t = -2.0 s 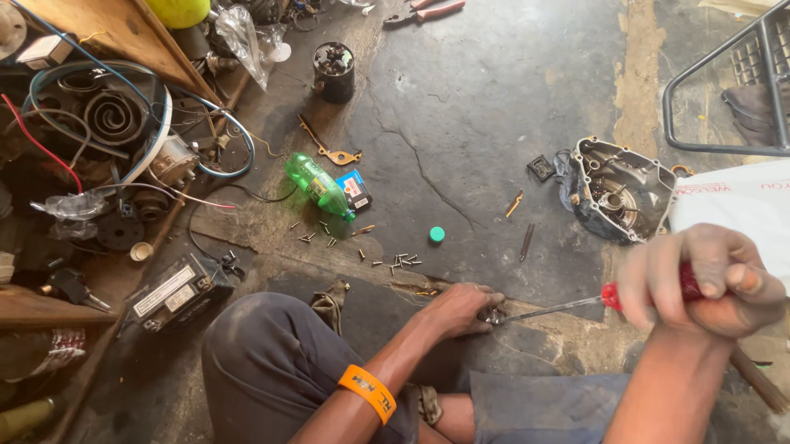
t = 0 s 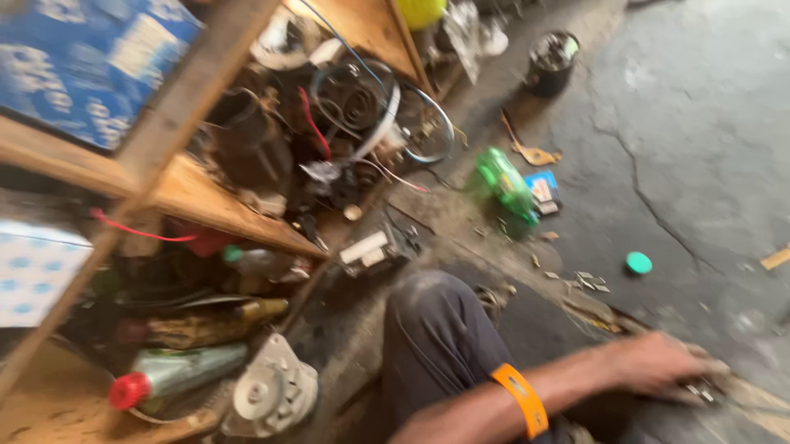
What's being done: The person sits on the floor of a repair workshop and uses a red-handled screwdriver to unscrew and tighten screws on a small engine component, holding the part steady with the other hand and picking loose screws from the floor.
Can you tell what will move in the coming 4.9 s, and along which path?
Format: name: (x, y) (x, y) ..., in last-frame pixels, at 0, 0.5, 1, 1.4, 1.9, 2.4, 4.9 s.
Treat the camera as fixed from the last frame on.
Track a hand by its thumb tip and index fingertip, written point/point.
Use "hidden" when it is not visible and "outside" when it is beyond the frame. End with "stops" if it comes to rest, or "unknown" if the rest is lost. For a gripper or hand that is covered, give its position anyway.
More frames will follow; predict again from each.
small metal engine component: (700, 388) (705, 387) (710, 401) (712, 393) (714, 400) (711, 386) (721, 401)
left hand: (710, 410)/(755, 374) (701, 403)/(730, 368) (696, 412)/(725, 383) (702, 403)/(732, 374) (701, 409)/(731, 381) (702, 401)/(733, 365) (718, 416)/(739, 377)

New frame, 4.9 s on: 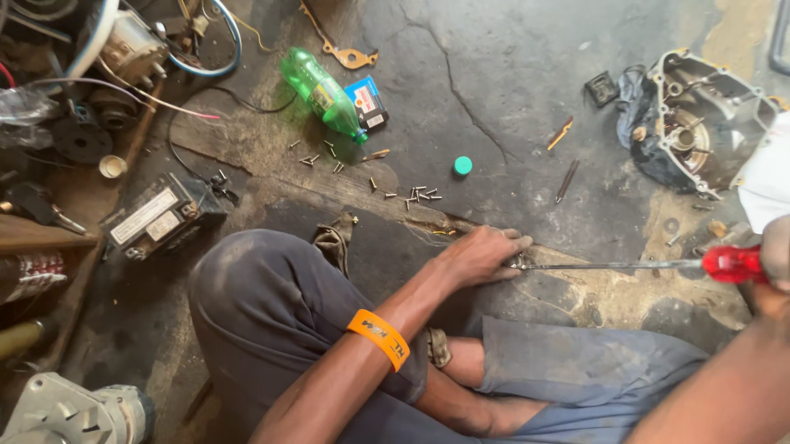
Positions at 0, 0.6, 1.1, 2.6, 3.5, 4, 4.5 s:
red-handled screwdriver: (709, 263) (679, 277) (697, 261) (696, 264) (669, 272) (683, 272) (682, 281)
left hand: (517, 273)/(528, 239) (513, 269)/(527, 236) (516, 276)/(527, 245) (520, 272)/(536, 252) (497, 269)/(510, 235) stops
right hand: outside outside outside/(782, 284) outside/(786, 273) outside/(788, 255) outside/(787, 292) unknown

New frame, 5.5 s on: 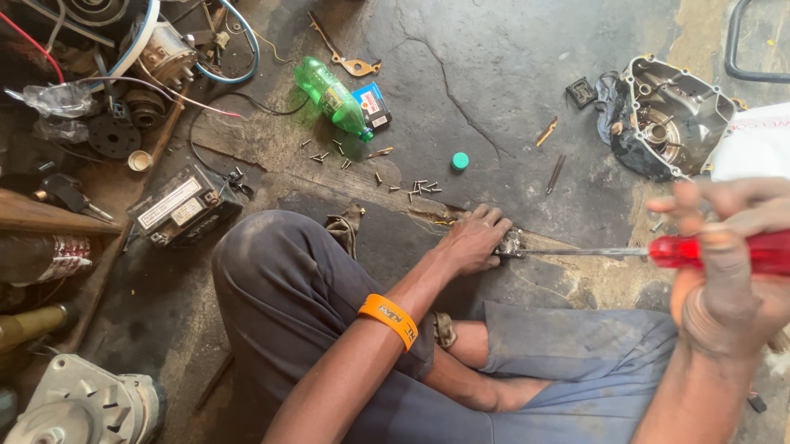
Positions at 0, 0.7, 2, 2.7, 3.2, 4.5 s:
red-handled screwdriver: (655, 252) (646, 233) (661, 227) (683, 228) (664, 233) (681, 248)
right hand: (695, 231)/(710, 234) (713, 249)/(737, 197) (607, 243)/(602, 223) (595, 244)/(602, 225) (568, 241)/(585, 228) (714, 280)/(698, 204)

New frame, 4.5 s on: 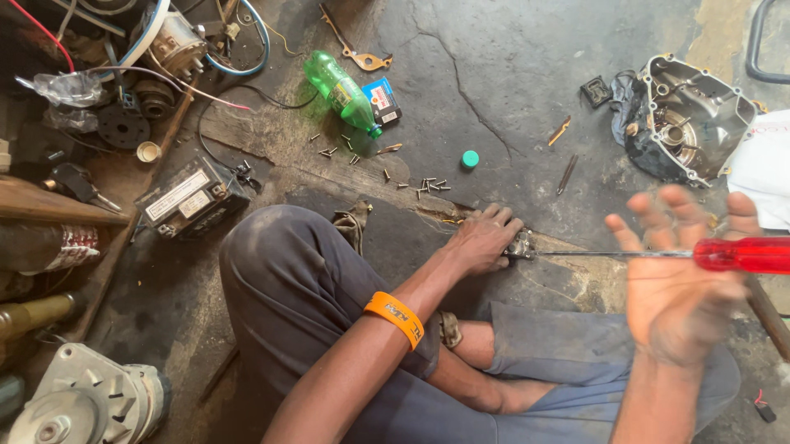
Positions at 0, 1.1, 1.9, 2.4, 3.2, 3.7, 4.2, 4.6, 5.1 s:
red-handled screwdriver: (700, 254) hidden (705, 265) (704, 255) (701, 236) (667, 221) (672, 220) (647, 207) (649, 215)
left hand: (504, 264)/(515, 229) (514, 269)/(518, 234) (522, 268)/(520, 235) (521, 276)/(522, 240) (519, 252)/(535, 220) (543, 249)/(547, 237) (541, 249)/(545, 235) (534, 241)/(543, 233) (529, 243)/(543, 234)

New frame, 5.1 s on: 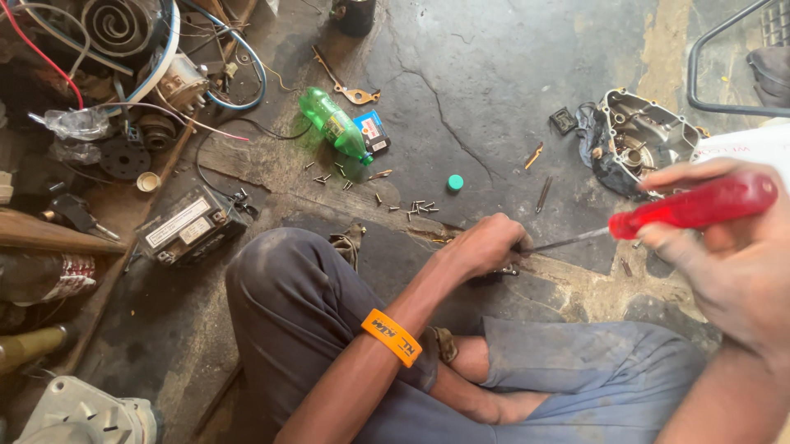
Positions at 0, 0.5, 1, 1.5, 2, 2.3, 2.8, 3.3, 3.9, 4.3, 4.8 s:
red-handled screwdriver: (618, 227) (615, 225) (621, 252) (584, 245) (594, 248) (573, 236) (605, 257) (586, 245) (587, 271) (608, 248) (620, 260)
left hand: (514, 259)/(526, 250) (514, 263)/(524, 254) (509, 261)/(520, 259) (510, 263)/(512, 255) (502, 266)/(519, 260) (509, 257)/(513, 250) (503, 264)/(518, 258) (504, 252)/(514, 253) (499, 265)/(510, 268) (501, 263)/(515, 267) (499, 265)/(516, 269)
right hand: (649, 232)/(675, 193) (595, 235)/(602, 221) (568, 259)/(569, 244) (537, 248)/(552, 241) (547, 256)/(542, 243) (530, 244)/(545, 237) (552, 263)/(550, 252) (527, 250)/(555, 256) (653, 299)/(645, 242) (658, 251)/(707, 212) (684, 278)/(685, 215)

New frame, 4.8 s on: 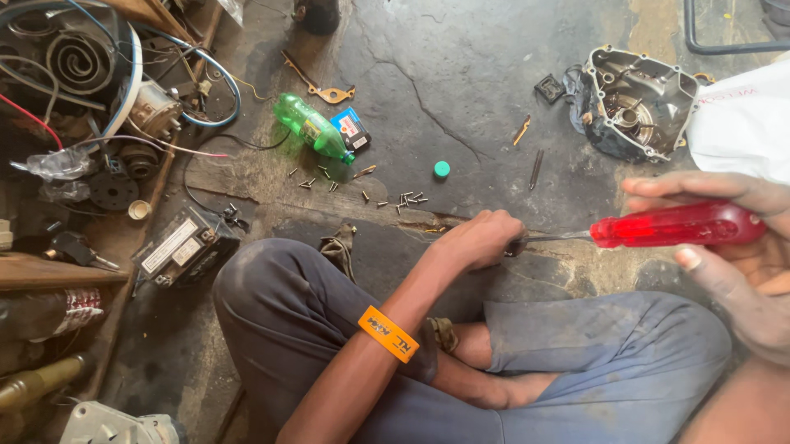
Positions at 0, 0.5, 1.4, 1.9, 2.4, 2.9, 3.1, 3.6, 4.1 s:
red-handled screwdriver: (600, 233) (586, 201) (588, 218) (594, 222) (612, 219) (585, 210) (613, 206) (600, 196) (593, 209)
small metal engine component: (513, 247) (506, 248) (506, 247) (506, 246) (501, 245) (494, 237) stops
left hand: (495, 247)/(514, 248) (505, 241)/(513, 239) (497, 244)/(511, 242) (492, 242)/(512, 239) (497, 243)/(512, 239) (494, 234)/(505, 228) (493, 230)/(500, 225) (495, 235)/(504, 232) (498, 238)/(505, 228)
right hand: (668, 245)/(663, 178) (640, 211)/(690, 141) (653, 205)/(700, 159) (674, 229)/(648, 183) (652, 229)/(640, 182) (619, 191)/(663, 189) (633, 224)/(628, 185) (631, 179)/(660, 157) (675, 203)/(658, 155)

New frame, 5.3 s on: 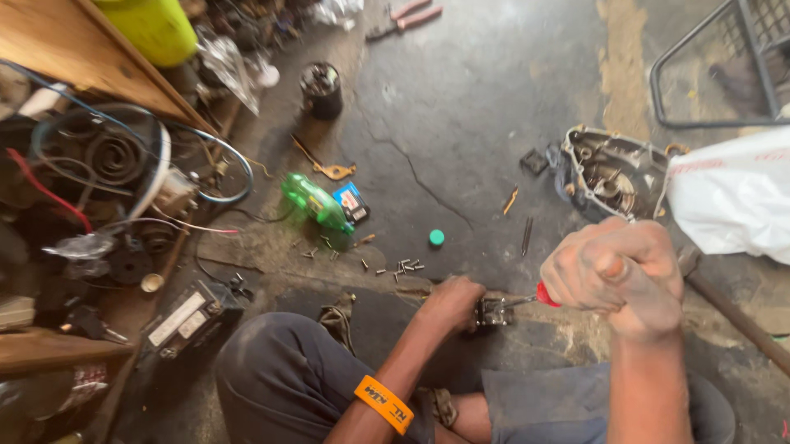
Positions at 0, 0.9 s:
red-handled screwdriver: (544, 294) (533, 272)
left hand: (470, 325)/(477, 297) (467, 321)/(474, 312)
right hand: (622, 262)/(629, 300) (624, 225)/(600, 274)

